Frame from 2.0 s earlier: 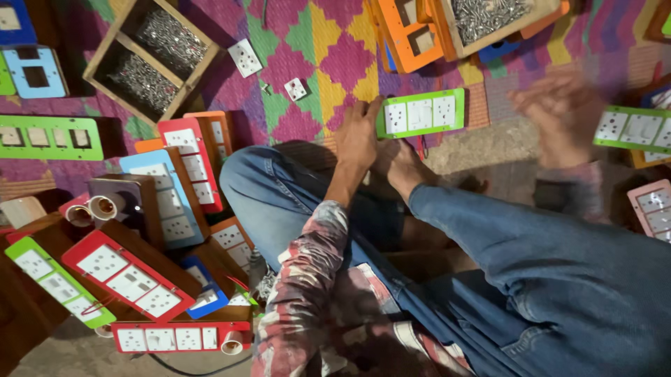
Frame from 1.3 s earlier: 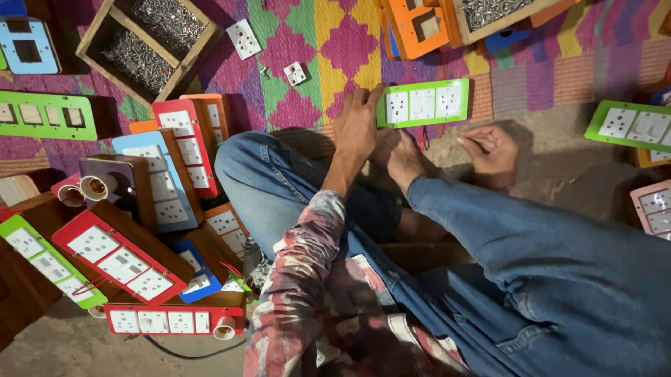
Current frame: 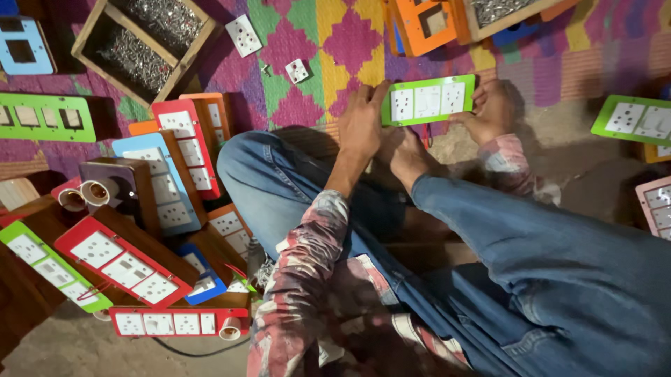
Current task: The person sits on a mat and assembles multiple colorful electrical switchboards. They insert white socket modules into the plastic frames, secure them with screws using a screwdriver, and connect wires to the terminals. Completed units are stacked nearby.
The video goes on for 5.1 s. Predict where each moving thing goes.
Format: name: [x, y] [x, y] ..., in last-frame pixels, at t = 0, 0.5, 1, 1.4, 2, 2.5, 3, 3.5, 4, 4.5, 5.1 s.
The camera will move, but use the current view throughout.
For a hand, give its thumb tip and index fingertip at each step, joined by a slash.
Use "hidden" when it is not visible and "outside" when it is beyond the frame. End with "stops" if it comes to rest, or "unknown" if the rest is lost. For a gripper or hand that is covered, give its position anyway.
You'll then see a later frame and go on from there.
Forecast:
green switchboard with white sockets: [428, 101] [434, 97] [398, 118] [183, 321] [32, 302] [56, 319] stops
green switchboard with white sockets: [650, 121] [650, 121] hidden hidden hidden hidden outside outside [438, 111] [428, 115] [426, 120]
left hand: [394, 130]/[388, 78] [393, 110]/[393, 75] [370, 131]/[349, 92] [237, 316]/[151, 324] [115, 292]/[66, 328] [218, 264]/[168, 284] [398, 176]/[391, 162] [384, 153]/[373, 144] [406, 146]/[377, 94] [395, 136]/[374, 94] [392, 140]/[381, 90]
right hand: [450, 114]/[475, 93] [424, 105]/[437, 82] [389, 125]/[381, 107] [387, 127]/[375, 112] [380, 142]/[364, 121] [396, 147]/[385, 120] [615, 101]/[655, 66] [430, 109]/[434, 68] [429, 119]/[433, 75] [447, 125]/[456, 86] [444, 131]/[460, 89]

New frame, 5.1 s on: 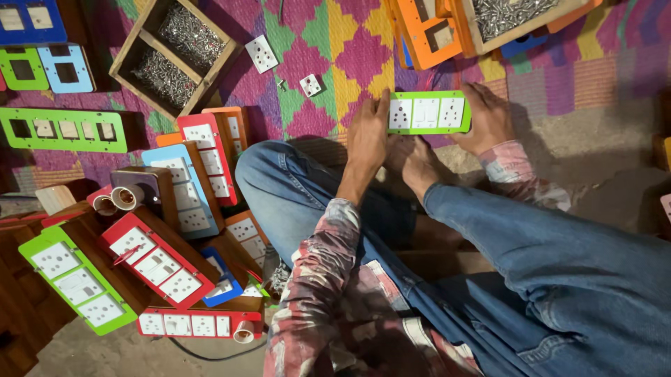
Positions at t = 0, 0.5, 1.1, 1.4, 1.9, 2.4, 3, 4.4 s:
left hand: [397, 137]/[385, 88] [397, 137]/[387, 89] [398, 137]/[387, 92] [398, 136]/[386, 91] [394, 133]/[384, 88] [394, 130]/[383, 86] [390, 123]/[385, 80] [397, 132]/[384, 83]
right hand: [448, 128]/[463, 86] [455, 117]/[482, 78] [504, 2]/outside outside [406, 98]/[409, 91] [402, 93]/[405, 87] [403, 83]/[407, 77] outside

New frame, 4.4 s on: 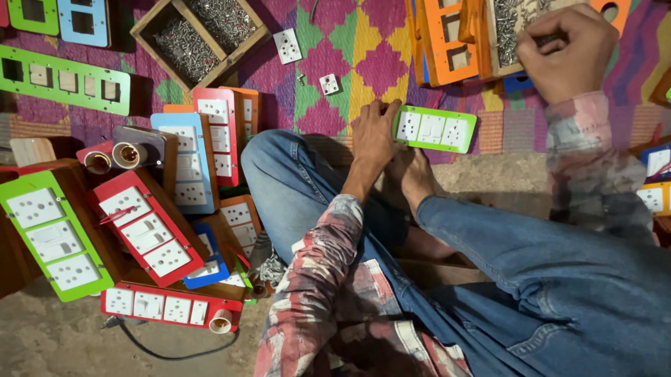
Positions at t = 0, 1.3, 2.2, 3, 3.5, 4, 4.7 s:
right hand: [532, 42]/[535, 41] [461, 118]/[467, 115] [458, 121]/[462, 115] [466, 117]/[468, 115] [463, 116]/[470, 113] [460, 111]/[470, 111] [467, 116]/[470, 116]

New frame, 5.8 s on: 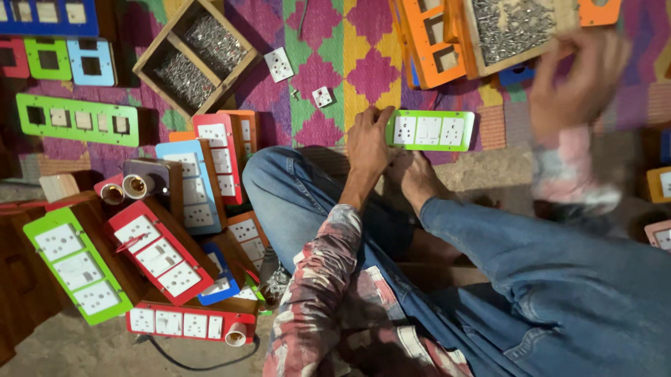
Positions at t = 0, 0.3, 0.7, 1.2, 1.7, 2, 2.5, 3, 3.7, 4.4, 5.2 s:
right hand: [556, 53]/[561, 46] [517, 25]/[512, 13] [524, 24]/[524, 21] [533, 21]/[533, 13] [422, 160]/[429, 145] [409, 147]/[423, 134] [405, 147]/[422, 135] [405, 145]/[418, 142] [407, 143]/[428, 143] [513, 26]/[517, 9] [548, 42]/[552, 37]

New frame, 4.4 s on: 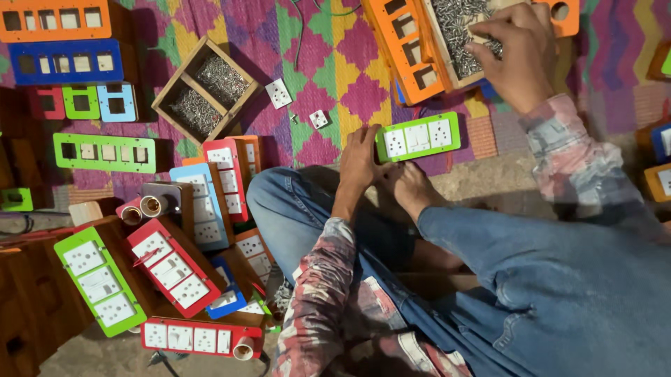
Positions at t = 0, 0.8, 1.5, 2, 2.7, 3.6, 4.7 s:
right hand: [475, 50]/[475, 36] [507, 61]/[509, 56] [449, 158]/[447, 153] [447, 156]/[448, 152] [441, 159]/[446, 156] [446, 154]/[447, 151] [382, 176]/[385, 172]

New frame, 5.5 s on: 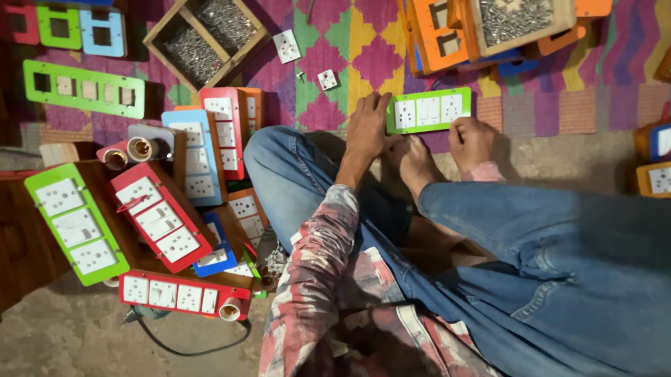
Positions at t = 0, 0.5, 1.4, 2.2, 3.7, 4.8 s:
green switchboard with white sockets: [428, 111] [429, 111] [423, 109] [378, 136] [118, 244] hidden
left hand: [399, 138]/[389, 91] [399, 139]/[389, 91] [393, 138]/[387, 92] [367, 176]/[338, 133] [252, 212]/[193, 223] [399, 178]/[387, 161]
right hand: [415, 142]/[420, 140] [393, 144]/[394, 141] [385, 150]/[386, 144] [388, 148]/[397, 150] [398, 164]/[395, 152] [404, 163]/[401, 147]

